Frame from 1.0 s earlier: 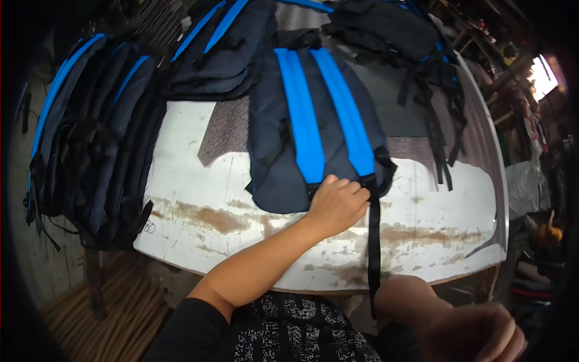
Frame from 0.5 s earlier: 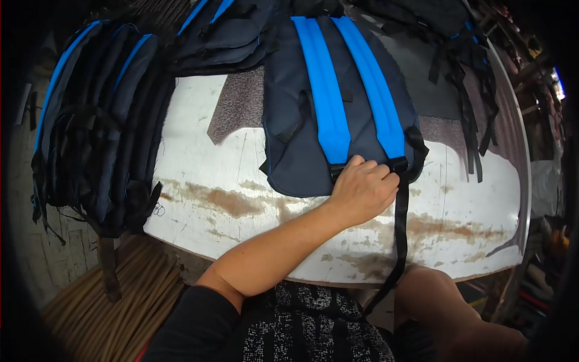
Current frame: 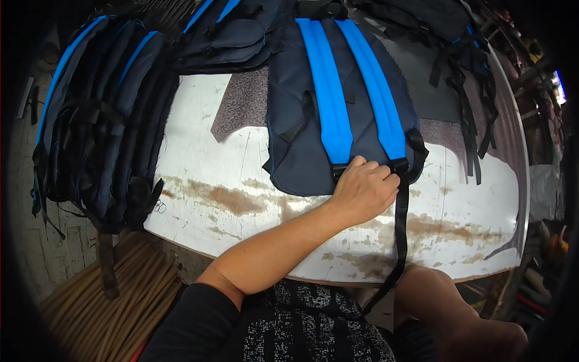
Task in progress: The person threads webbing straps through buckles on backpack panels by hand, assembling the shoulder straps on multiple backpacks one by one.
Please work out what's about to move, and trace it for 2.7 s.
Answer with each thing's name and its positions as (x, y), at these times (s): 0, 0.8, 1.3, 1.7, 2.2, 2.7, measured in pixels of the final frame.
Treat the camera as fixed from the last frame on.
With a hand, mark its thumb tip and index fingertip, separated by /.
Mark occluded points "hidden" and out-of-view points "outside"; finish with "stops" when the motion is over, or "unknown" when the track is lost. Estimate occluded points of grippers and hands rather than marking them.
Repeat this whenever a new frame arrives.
navy backpack panel with blue shoulder straps and black webbing: (345, 105) (345, 106) (348, 104) (354, 108) (410, 167) (435, 186)
left hand: (394, 190)/(389, 187) (394, 189)/(389, 187) (394, 186)/(392, 175) (399, 184)/(400, 157) (409, 241)/(407, 230) (480, 158)/(477, 145)

